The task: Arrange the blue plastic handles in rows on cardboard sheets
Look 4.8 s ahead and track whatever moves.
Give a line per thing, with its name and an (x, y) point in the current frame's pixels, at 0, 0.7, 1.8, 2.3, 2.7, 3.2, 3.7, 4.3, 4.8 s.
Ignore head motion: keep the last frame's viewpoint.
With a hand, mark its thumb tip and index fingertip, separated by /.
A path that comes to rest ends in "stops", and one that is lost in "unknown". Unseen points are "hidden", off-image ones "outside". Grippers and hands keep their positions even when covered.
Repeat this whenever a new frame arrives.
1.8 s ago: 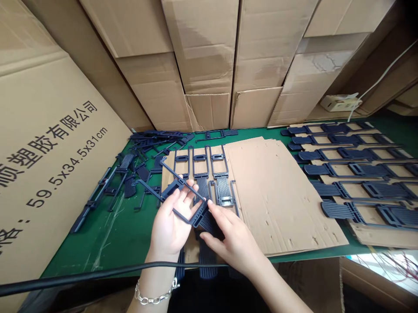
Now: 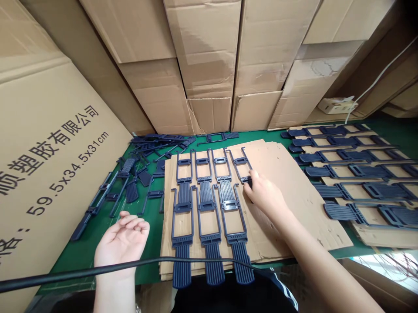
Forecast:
left hand: (129, 225)/(121, 214) (134, 224)/(129, 212) (115, 204)/(113, 200) (138, 205)/(139, 201) (143, 201)/(122, 196) (135, 203)/(125, 195) (161, 187)/(153, 175) (159, 188)/(154, 180) (152, 182)/(135, 175)
right hand: (250, 183)/(250, 181) (245, 180)/(245, 176) (253, 219)/(241, 194) unknown

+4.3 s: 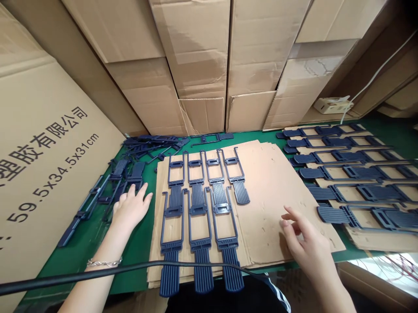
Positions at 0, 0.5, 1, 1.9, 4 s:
bunch of blue plastic handles: (104, 191) (104, 191) (104, 191) (114, 184) (119, 173)
left hand: (150, 192)/(146, 184) (143, 186)/(126, 179) (149, 179)/(128, 173) (138, 162)/(125, 165) (131, 156)/(107, 153)
right hand: (285, 221)/(283, 209) (287, 225)/(285, 211) (288, 227)/(284, 215) (298, 235)/(288, 226) (295, 229)/(306, 210)

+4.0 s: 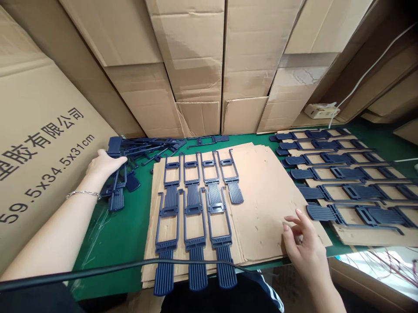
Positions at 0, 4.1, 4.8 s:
bunch of blue plastic handles: (115, 174) hidden (60, 274)
right hand: (286, 227)/(296, 208) (279, 165)/(281, 157) (290, 212)/(287, 199)

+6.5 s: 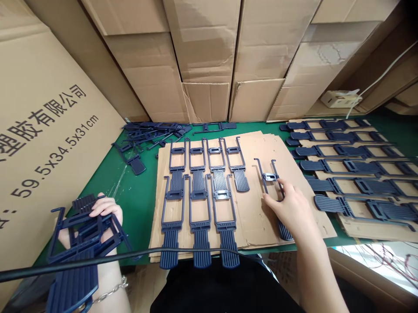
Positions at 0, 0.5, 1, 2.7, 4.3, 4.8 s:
bunch of blue plastic handles: (84, 242) (87, 241) (90, 240) (117, 218) (152, 189) (163, 186)
blue plastic handle: (274, 197) (249, 214) stops
blue plastic handle: hidden hidden hidden hidden (145, 191) (167, 193)
right hand: (267, 194)/(276, 181) (244, 215)/(253, 196) (242, 215)/(254, 198) (243, 211)/(252, 190) (165, 233)/(148, 215) (223, 228)/(213, 221)

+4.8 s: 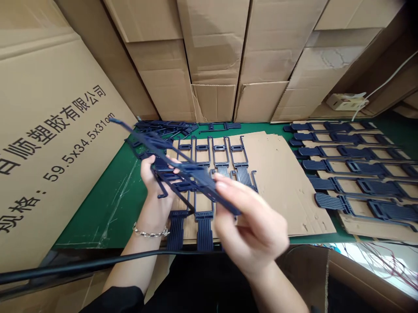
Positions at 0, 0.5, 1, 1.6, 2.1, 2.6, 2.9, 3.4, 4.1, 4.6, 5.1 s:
bunch of blue plastic handles: (172, 175) (98, 209) (98, 215) (97, 222) (111, 220) (117, 219) (117, 219) (120, 217) (127, 213) (156, 201) (172, 200)
blue plastic handle: (182, 167) (286, 167) (281, 167) (264, 161) (262, 159) (261, 159) stops
left hand: (155, 157)/(165, 158) (79, 200)/(92, 189) unknown
right hand: (225, 202)/(218, 185) (292, 193)/(286, 184) (285, 187)/(281, 177) (269, 178)/(267, 170) (266, 178)/(264, 169) (264, 178)/(262, 168) (265, 178)/(262, 168) (264, 178)/(263, 168) (263, 178)/(260, 168) (251, 183)/(248, 170) (211, 243)/(199, 217)

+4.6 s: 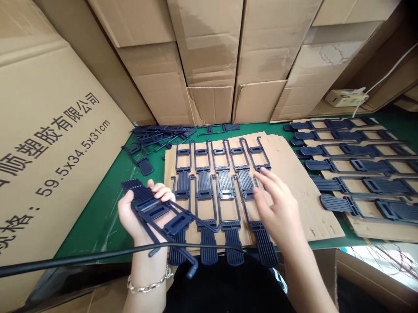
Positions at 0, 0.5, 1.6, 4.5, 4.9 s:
bunch of blue plastic handles: (155, 213) (172, 211) (171, 198) hidden (101, 232)
blue plastic handle: hidden (194, 227) (193, 206) (292, 196) (288, 212)
left hand: (135, 192)/(148, 183) (158, 185)/(169, 180) (148, 182)/(160, 182) unknown
right hand: (254, 190)/(250, 175) (215, 260)/(201, 231) (201, 207)/(193, 189) (283, 193)/(300, 183) (280, 207)/(292, 194)

